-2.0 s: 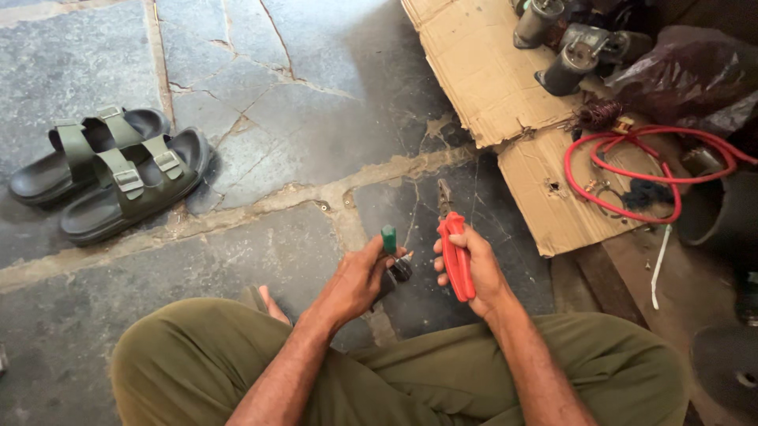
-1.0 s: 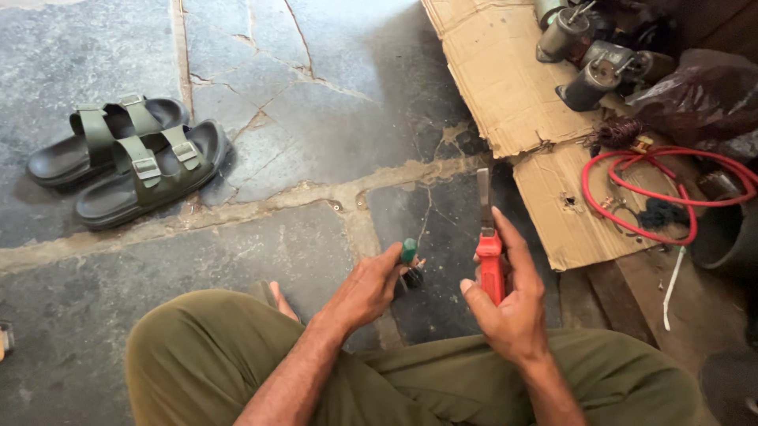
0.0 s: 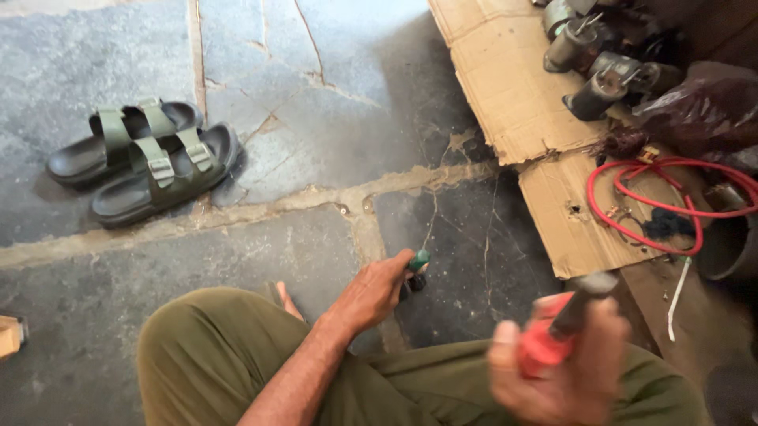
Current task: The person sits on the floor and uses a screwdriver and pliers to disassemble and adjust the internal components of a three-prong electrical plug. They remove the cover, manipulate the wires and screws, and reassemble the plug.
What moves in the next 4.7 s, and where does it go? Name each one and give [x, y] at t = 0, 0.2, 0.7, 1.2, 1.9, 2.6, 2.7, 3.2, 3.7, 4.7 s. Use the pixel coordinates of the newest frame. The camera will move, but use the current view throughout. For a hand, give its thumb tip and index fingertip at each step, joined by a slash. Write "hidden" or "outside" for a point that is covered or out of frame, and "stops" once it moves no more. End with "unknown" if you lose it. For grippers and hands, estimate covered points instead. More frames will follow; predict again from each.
red-handled pliers: [548, 340] [454, 299] [483, 286] [478, 286] [471, 289] [469, 288] [469, 288] [471, 290] [491, 294] [477, 296]
green-handled screwdriver: [417, 263] [405, 262] [408, 255] [407, 258] [407, 255] [401, 262] stops
left hand: [406, 276]/[406, 267] [401, 272]/[406, 260] [406, 270]/[412, 257] [410, 271]/[416, 260] [405, 266]/[410, 258] [397, 265]/[405, 258] stops
right hand: [495, 313]/[532, 270] [462, 324]/[464, 259] [480, 313]/[495, 251] [473, 315]/[491, 251] [469, 318]/[483, 255] [467, 318]/[479, 254] [467, 319]/[479, 255] [467, 319]/[481, 254] [480, 314]/[508, 255] [469, 319]/[491, 258]

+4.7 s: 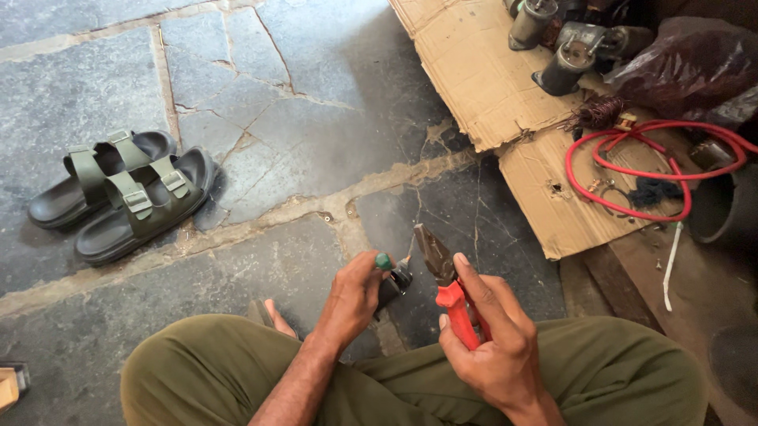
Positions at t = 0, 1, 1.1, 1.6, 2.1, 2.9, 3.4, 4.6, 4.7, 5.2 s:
red-handled pliers: [452, 296] [448, 297] [446, 298] [414, 296] [436, 288] [422, 297] [436, 306] [463, 266] stops
right hand: [449, 319]/[461, 256] [445, 321]/[456, 258] [444, 321]/[453, 258] [422, 320]/[412, 264] [438, 315]/[436, 257] [431, 328]/[420, 268] [435, 326]/[445, 282] [454, 298]/[474, 233] [455, 295]/[475, 232] [456, 292]/[477, 228]

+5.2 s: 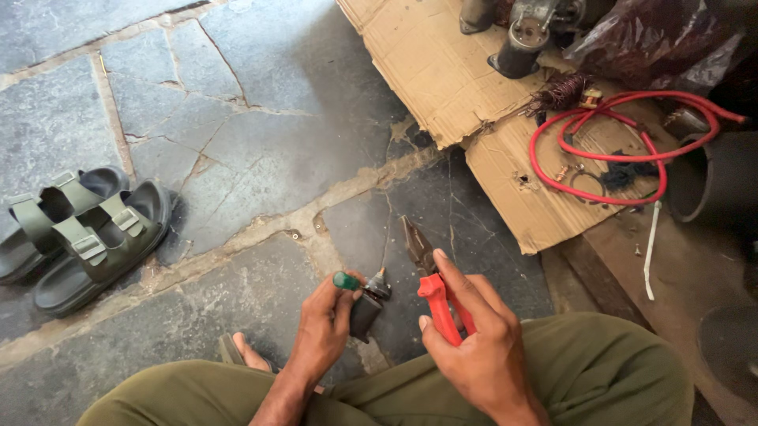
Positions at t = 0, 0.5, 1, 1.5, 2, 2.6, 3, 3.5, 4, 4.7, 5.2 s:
red-handled pliers: [434, 285] [422, 292] [417, 297] [395, 328] [431, 338] [424, 328] [416, 322] [417, 319] stops
green-handled screwdriver: [351, 283] [365, 292] [369, 296] [366, 292] [364, 289] [365, 294] [362, 291] [360, 291] [358, 290] [357, 285] [357, 284]
right hand: [427, 319]/[441, 249] [420, 325]/[426, 257] [417, 329]/[422, 261] [412, 359]/[382, 297] [432, 347]/[436, 298] [428, 341]/[426, 289] [424, 340]/[417, 286] [422, 339]/[417, 284] [422, 338]/[416, 283] stops

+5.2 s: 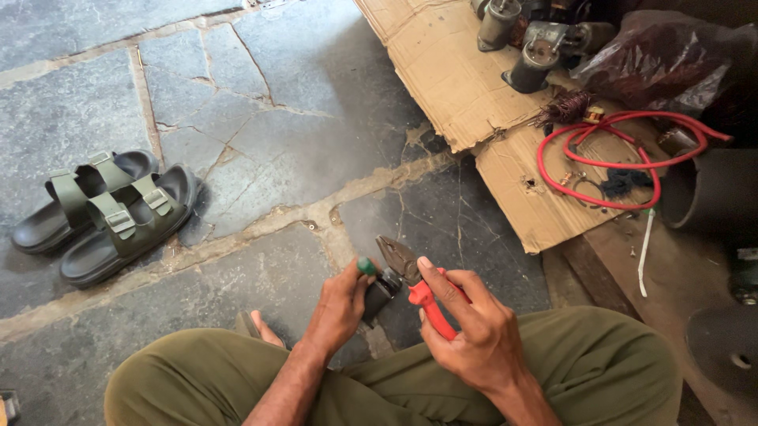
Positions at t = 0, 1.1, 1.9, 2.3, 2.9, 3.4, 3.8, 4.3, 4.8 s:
red-handled pliers: [423, 291] [423, 290] [422, 293] [406, 300] [420, 277] [443, 267] [442, 268] [398, 297] [403, 281]
right hand: [428, 313]/[425, 258] [429, 313]/[424, 257] [428, 317]/[423, 262] [419, 328]/[402, 274] [423, 305]/[422, 249] [441, 295]/[448, 237] [441, 294]/[449, 238] [408, 318]/[394, 265] [410, 311]/[406, 256]

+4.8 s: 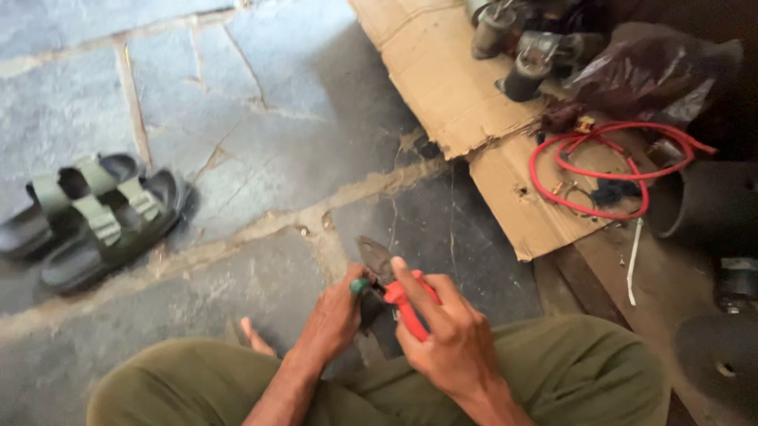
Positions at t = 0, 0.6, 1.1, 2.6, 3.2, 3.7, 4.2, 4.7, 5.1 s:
red-handled pliers: [399, 291] [447, 264] [469, 251] [428, 269] stops
green-handled screwdriver: [360, 286] [347, 274] [346, 273] [344, 266] [431, 272] [428, 273] [414, 277] [413, 264] [446, 252]
dark cylindrical pronged plug (solenoid): [372, 305] [373, 298] [375, 293] [372, 303] [376, 297] [370, 288] [377, 283] [372, 279] [360, 268]
left hand: [359, 295]/[366, 284] [356, 279]/[360, 269] [359, 276]/[362, 267] [352, 274]/[355, 263] [387, 313]/[362, 264] [370, 310]/[358, 269] [380, 307]/[368, 266] [381, 304]/[364, 265] [379, 287]/[362, 258]
right hand: [406, 322]/[402, 266] [438, 296]/[455, 232] [452, 283]/[474, 220] [426, 294]/[439, 245] [414, 268]/[417, 252] [405, 277]/[415, 249] [388, 299]/[389, 253] [387, 280]/[398, 236] [427, 247]/[435, 228]

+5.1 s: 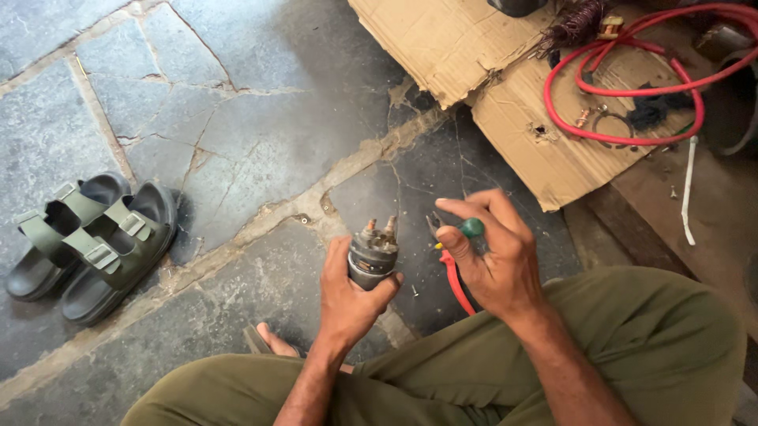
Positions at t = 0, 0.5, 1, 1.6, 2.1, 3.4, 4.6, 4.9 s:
green-handled screwdriver: [464, 232] [459, 226] [394, 279] [395, 284] [390, 274] [415, 270] [428, 258] [425, 255]
dark cylindrical pronged plug (solenoid): [372, 258] [356, 250] [341, 244] [344, 242] [357, 245] [371, 251] [362, 249] [396, 270]
left hand: [396, 275]/[372, 245] [383, 263]/[355, 241] [365, 253]/[338, 238] [364, 254]/[324, 222] [372, 261]/[330, 216] [385, 268]/[360, 227] [389, 271]/[353, 233] [407, 296]/[370, 224]
right hand: [440, 231]/[447, 203] [451, 225]/[460, 192] [400, 289]/[394, 261] [402, 298]/[396, 270] [397, 288]/[391, 260] [410, 274]/[414, 269] [401, 257]/[417, 255] [384, 281]/[403, 225]

